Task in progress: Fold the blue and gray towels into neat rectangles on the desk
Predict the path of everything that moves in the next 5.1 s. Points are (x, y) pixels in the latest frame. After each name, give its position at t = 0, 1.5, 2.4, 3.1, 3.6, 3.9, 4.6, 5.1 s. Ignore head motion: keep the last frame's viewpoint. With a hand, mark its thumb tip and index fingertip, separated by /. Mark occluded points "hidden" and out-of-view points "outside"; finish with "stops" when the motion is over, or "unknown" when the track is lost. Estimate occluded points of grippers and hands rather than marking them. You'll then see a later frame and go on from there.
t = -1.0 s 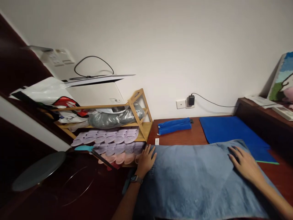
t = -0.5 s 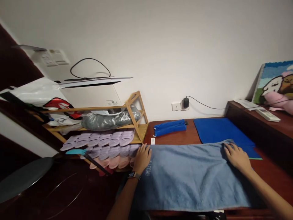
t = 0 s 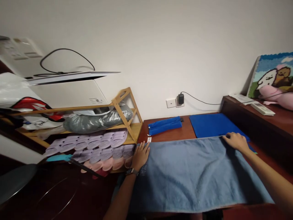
left hand: (148, 150)/(149, 143) (147, 150)/(149, 145) (150, 150)/(151, 143) (149, 156)/(151, 149) (147, 154)/(148, 148) (142, 155)/(143, 149) (164, 164)/(166, 155) (143, 178)/(144, 166)
right hand: (223, 137)/(226, 138) (223, 139)/(222, 137) (189, 144)/(187, 142) (216, 149)/(213, 143) (218, 145)/(216, 139) (226, 145)/(225, 138) (203, 161)/(200, 150) (234, 171)/(227, 159)

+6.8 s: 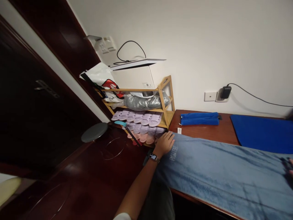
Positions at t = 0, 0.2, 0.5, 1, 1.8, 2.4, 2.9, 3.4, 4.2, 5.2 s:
gray-blue towel: (224, 174) (224, 174) (224, 174) (224, 174) (224, 174) (234, 174) (239, 174) (227, 177) (185, 167) (181, 164)

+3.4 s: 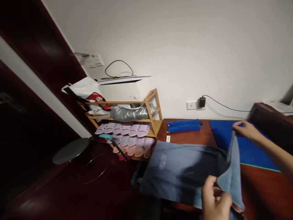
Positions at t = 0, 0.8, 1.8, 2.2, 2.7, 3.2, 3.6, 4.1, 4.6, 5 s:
gray-blue towel: (201, 172) (172, 175) (162, 172) (182, 161) (210, 183) (199, 170) (190, 162) (187, 165) (189, 171) (191, 169)
right hand: (231, 126)/(233, 127) (159, 143)/(159, 143) (184, 134)/(184, 131) (232, 125)/(225, 121) outside/(291, 134) (236, 130)/(236, 130) (203, 153)/(202, 146) (198, 167)/(198, 155) (201, 161)/(197, 151) (202, 161)/(205, 151)

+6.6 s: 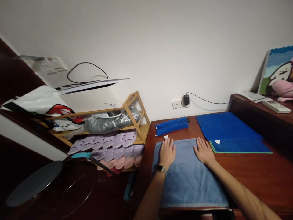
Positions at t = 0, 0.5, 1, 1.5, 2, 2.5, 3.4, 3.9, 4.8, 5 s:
left hand: (175, 147)/(173, 140) (164, 150)/(163, 143) (164, 150)/(161, 143) (175, 152)/(173, 145) (164, 151)/(162, 146) (164, 146)/(162, 141) (157, 168)/(155, 159) (188, 180)/(185, 167) (175, 173)/(171, 161) (161, 177)/(158, 165)
right hand: (194, 147)/(198, 139) (196, 148)/(200, 140) (194, 147)/(197, 140) (194, 148)/(196, 139) (196, 156)/(198, 148) (195, 146)/(196, 139) (200, 166)/(201, 156) (201, 177)/(201, 164) (196, 163)/(196, 152) (196, 159)/(197, 150)

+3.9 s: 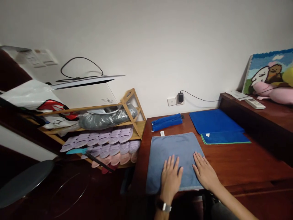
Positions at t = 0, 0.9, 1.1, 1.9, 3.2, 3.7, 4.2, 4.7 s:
left hand: (181, 168)/(179, 157) (170, 163)/(167, 153) (157, 167)/(154, 157) (160, 142)/(159, 137) (157, 142)/(157, 137) (154, 140)/(157, 138) (154, 138)/(156, 140) (160, 139)/(162, 136)
right hand: (193, 165)/(193, 155) (188, 154)/(189, 145) (188, 151)/(190, 143) (186, 140)/(187, 134) stops

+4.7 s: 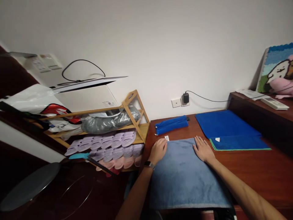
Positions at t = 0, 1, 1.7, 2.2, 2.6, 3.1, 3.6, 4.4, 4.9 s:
gray-blue towel: (184, 172) (184, 172) (184, 172) (184, 172) (184, 172) (184, 172) (195, 174) (229, 104) (224, 123)
left hand: (164, 144)/(167, 140) (186, 152)/(185, 144) (165, 149)/(165, 143) (162, 145)/(164, 141) (199, 182)/(198, 166) (156, 208)/(162, 198) unknown
right hand: (193, 145)/(195, 138) (195, 144)/(196, 136) (201, 161)/(200, 151) (202, 162)/(200, 152) (201, 172)/(197, 161) (222, 205)/(210, 192) (278, 197)/(249, 182) (281, 77)/(274, 77) (261, 134)/(255, 132)

